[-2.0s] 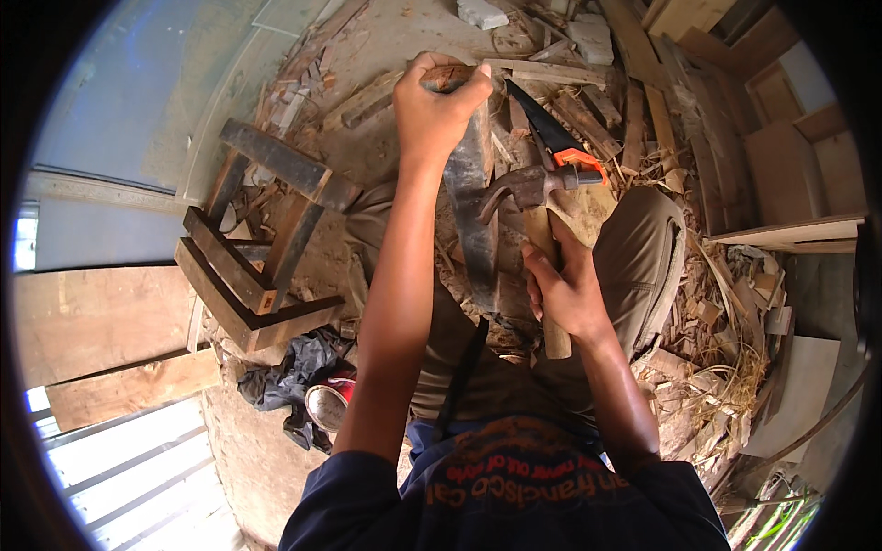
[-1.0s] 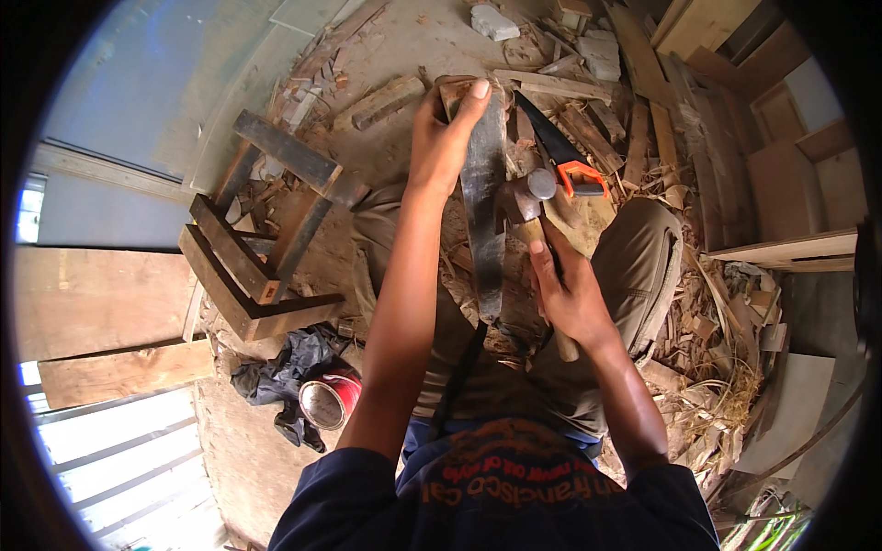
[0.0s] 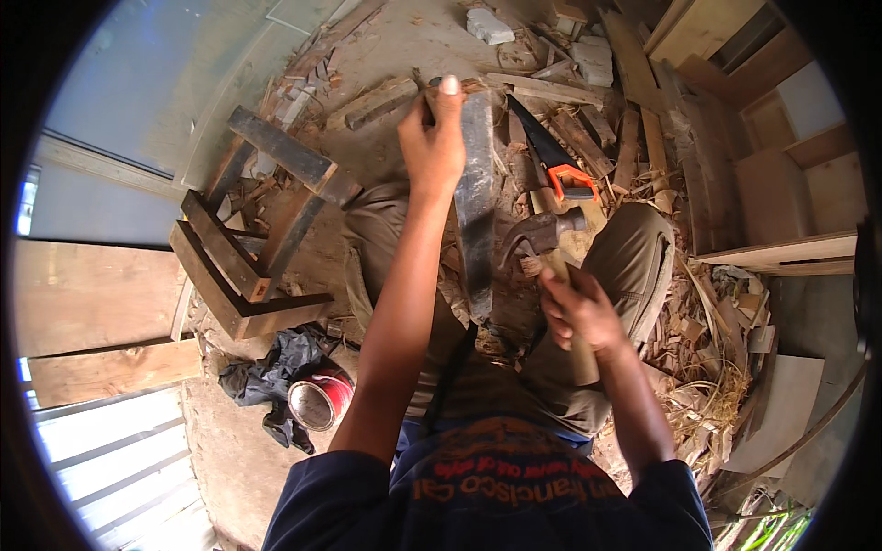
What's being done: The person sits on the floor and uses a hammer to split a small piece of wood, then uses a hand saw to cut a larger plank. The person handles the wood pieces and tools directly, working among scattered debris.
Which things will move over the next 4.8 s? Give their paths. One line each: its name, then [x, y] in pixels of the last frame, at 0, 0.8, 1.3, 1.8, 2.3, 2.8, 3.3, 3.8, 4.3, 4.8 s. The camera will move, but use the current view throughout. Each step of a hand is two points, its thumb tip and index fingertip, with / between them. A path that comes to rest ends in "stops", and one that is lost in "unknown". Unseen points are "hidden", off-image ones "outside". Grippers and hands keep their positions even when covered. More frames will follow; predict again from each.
claw hammer with wooden handle: [557, 275] [524, 265] [501, 252] [506, 252] [513, 258] [513, 274] [512, 241] [515, 253] [519, 273] [522, 246]
long wooden beam with dark painted face: [474, 186] [438, 190] [441, 190] [466, 184] [467, 190] [450, 187] [458, 184] [480, 184] [466, 188] [453, 185]
left hand: [445, 80]/[462, 97] [364, 90]/[423, 101] [378, 91]/[424, 101] [433, 89]/[441, 112] [434, 93]/[445, 128] [407, 75]/[416, 97] [440, 89]/[443, 97] [473, 87]/[472, 106] [442, 81]/[442, 108] [420, 86]/[424, 94]
right hand: [549, 270]/[547, 290] [511, 236]/[511, 242] [500, 218]/[494, 241] [513, 214]/[504, 241] [510, 223]/[507, 248] [503, 256]/[502, 265] [505, 210]/[504, 229] [522, 216]/[514, 233] [502, 254]/[504, 252] [517, 216]/[516, 233]

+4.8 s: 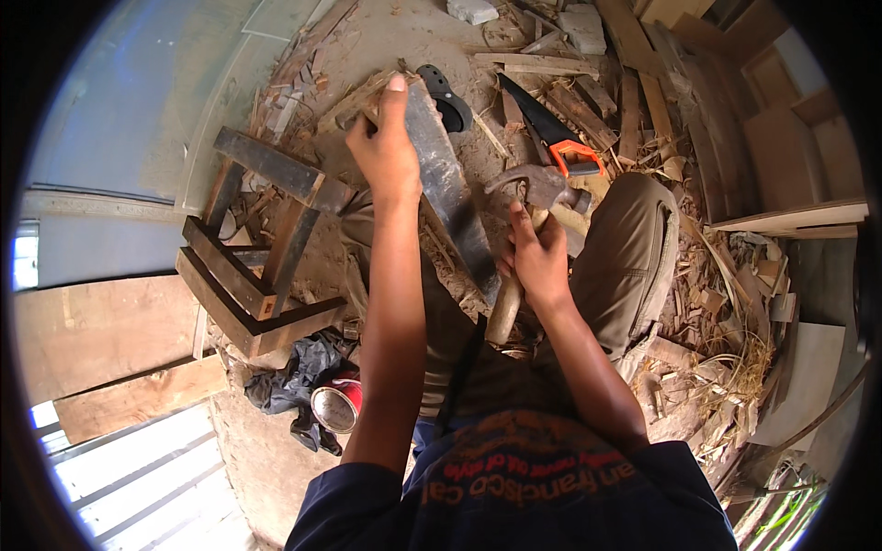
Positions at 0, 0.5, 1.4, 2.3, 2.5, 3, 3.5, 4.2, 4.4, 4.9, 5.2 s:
claw hammer with wooden handle: [524, 237] [519, 236] [512, 227] [517, 268] [525, 271] [542, 303] [549, 311] [518, 293] [512, 286] [528, 265] [531, 263]
long wooden beam with dark painted face: [442, 182] [455, 183] [450, 176] [451, 179] [466, 186] [477, 205] [475, 219] [453, 193] stops
left hand: [390, 84]/[399, 90] [415, 81]/[425, 100] [410, 78]/[409, 88] [407, 86]/[419, 92] [434, 98]/[443, 102] [447, 135]/[463, 128] [446, 155]/[469, 144] [409, 104]/[429, 105] [398, 90]/[416, 91] [384, 94]/[403, 96] [395, 90]/[409, 95]
right hand: [515, 205]/[516, 223] [500, 215]/[501, 228] [494, 207]/[498, 223] [511, 230]/[499, 248] [519, 240]/[512, 256] [534, 271]/[537, 287] [544, 273]/[554, 287] [505, 277]/[505, 277] [501, 274]/[500, 266] [512, 257]/[515, 256] [515, 257]/[521, 249]

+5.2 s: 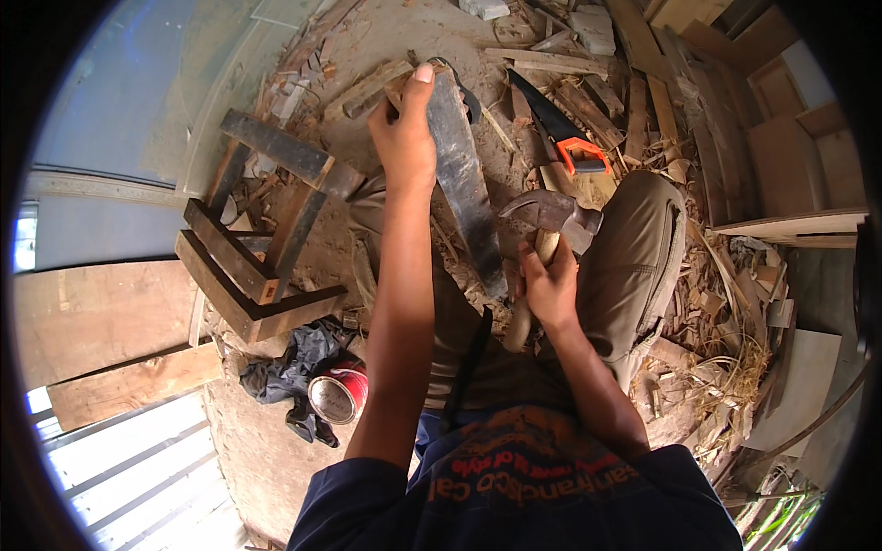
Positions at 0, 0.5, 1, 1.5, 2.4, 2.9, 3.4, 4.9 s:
claw hammer with wooden handle: [540, 255] [540, 261] [526, 267] [552, 274] [552, 282] [593, 225] hidden [602, 255]
long wooden beam with dark painted face: [462, 176] [458, 179] [477, 177] [486, 188] [474, 190] [431, 192] [423, 180] [450, 176]
left hand: [416, 74]/[427, 80] [409, 73]/[417, 78] [446, 75]/[451, 86] [463, 107]/[476, 108] [445, 110]/[460, 109] [343, 96]/[420, 95] [329, 110]/[386, 91] [389, 145]/[426, 130]
right hand: [525, 248]/[531, 240] [519, 246]/[526, 244] [525, 231]/[521, 244] [546, 243]/[556, 262] [547, 239]/[543, 244] [593, 198]/[592, 199] [629, 246]/[628, 256] [633, 249]/[639, 259]

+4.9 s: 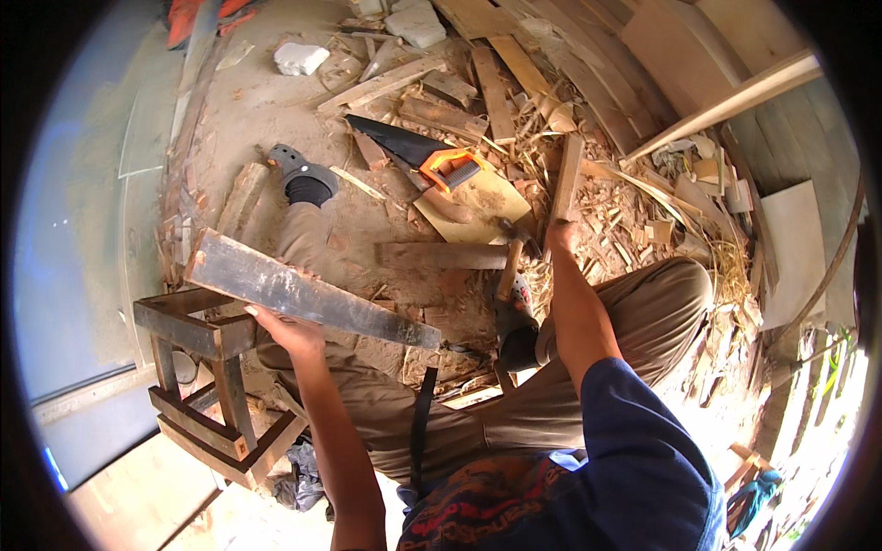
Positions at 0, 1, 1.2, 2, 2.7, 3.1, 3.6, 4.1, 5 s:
long wooden beam with dark painted face: [310, 296] [316, 288] [321, 293] [311, 338] [309, 344] [312, 340] [311, 339] [293, 342] [301, 337]
shorter light brown wooden block: [565, 186] [561, 169] [509, 105] [375, 251] [379, 284] [379, 288] [379, 283] [357, 276] [330, 286]
left hand: [242, 309]/[271, 263] [271, 273]/[267, 262] [262, 269]/[270, 251] [293, 345]/[277, 274] [355, 369]/[294, 288] [367, 373]/[300, 284] [364, 375]/[300, 280] [340, 359]/[279, 283] [283, 333]/[263, 295]
right hand: [554, 221]/[566, 226] [531, 205]/[561, 209] [497, 179]/[519, 161] [400, 342]/[397, 300] [405, 357]/[395, 304] [403, 359]/[394, 307] [402, 357]/[392, 307] [382, 351]/[387, 295] [370, 336]/[376, 281]

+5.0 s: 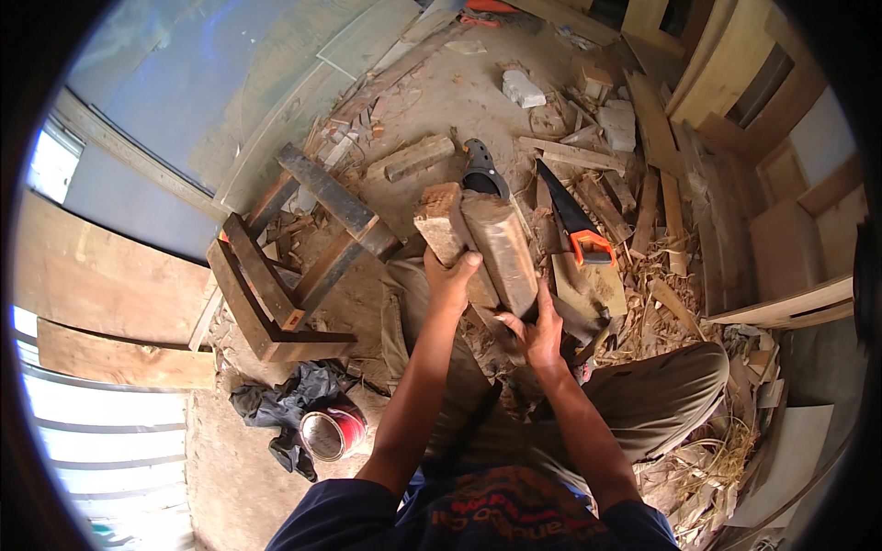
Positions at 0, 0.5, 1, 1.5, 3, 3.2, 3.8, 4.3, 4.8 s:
long wooden beam with dark painted face: [466, 269] [458, 267] [462, 272] [460, 271] [445, 267] [452, 298] [500, 237] [578, 256] [595, 275]
shorter light brown wooden block: [504, 255] [496, 272] [504, 277] [506, 272] [461, 245] [442, 265] [419, 240] [489, 261] [503, 277]
left hand: [469, 252]/[452, 222] [472, 285]/[465, 230] [491, 308]/[475, 235] [499, 310]/[481, 238] [483, 255]/[417, 221] [447, 248]/[380, 228] [308, 245]/[318, 215] [381, 261]/[393, 224] [470, 259]/[484, 242]
right hand: [501, 310]/[542, 273] [495, 321]/[524, 288] [496, 323]/[533, 295] [497, 321]/[534, 291] [470, 317]/[498, 258] [478, 350]/[509, 287] [545, 292]/[538, 292] [566, 255]/[587, 257] [566, 268]/[582, 275]

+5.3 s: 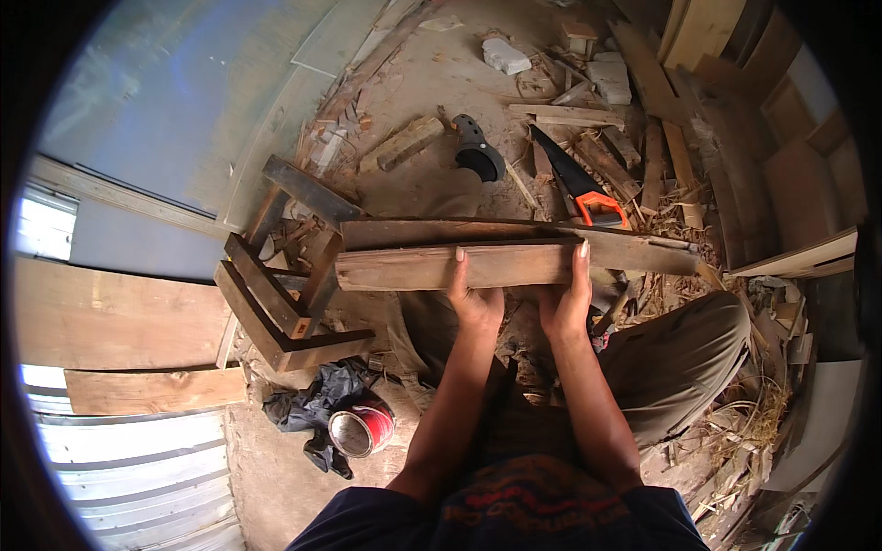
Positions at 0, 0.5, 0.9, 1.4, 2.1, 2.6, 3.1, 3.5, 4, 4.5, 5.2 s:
long wooden beam with dark painted face: [517, 237] [463, 245] [440, 263] [490, 247] [493, 233] [501, 236] [496, 238] [466, 222] [470, 251] [534, 258] [531, 259]
shorter light brown wooden block: [462, 266] [450, 263] [517, 237] [565, 194] [522, 234] [525, 238] [518, 242] [496, 220] [418, 221] [428, 228] [433, 233]
left hand: [457, 254]/[463, 232] [403, 290]/[420, 234] [398, 267]/[408, 237] [488, 268]/[477, 236] [491, 286]/[508, 229] [505, 273]/[519, 221] [510, 265]/[520, 214] [516, 257]/[517, 212] [357, 229]/[370, 190] [333, 241]/[350, 204] [335, 243]/[344, 204]
right hand: [579, 248]/[569, 234] [587, 249]/[553, 244] [656, 243]/[633, 237] [504, 215]/[571, 153] [454, 273]/[515, 190] [450, 284]/[521, 187] [447, 280]/[505, 185] [414, 259]/[465, 153] [561, 249]/[593, 151] [560, 302]/[581, 202] [619, 252]/[654, 187]

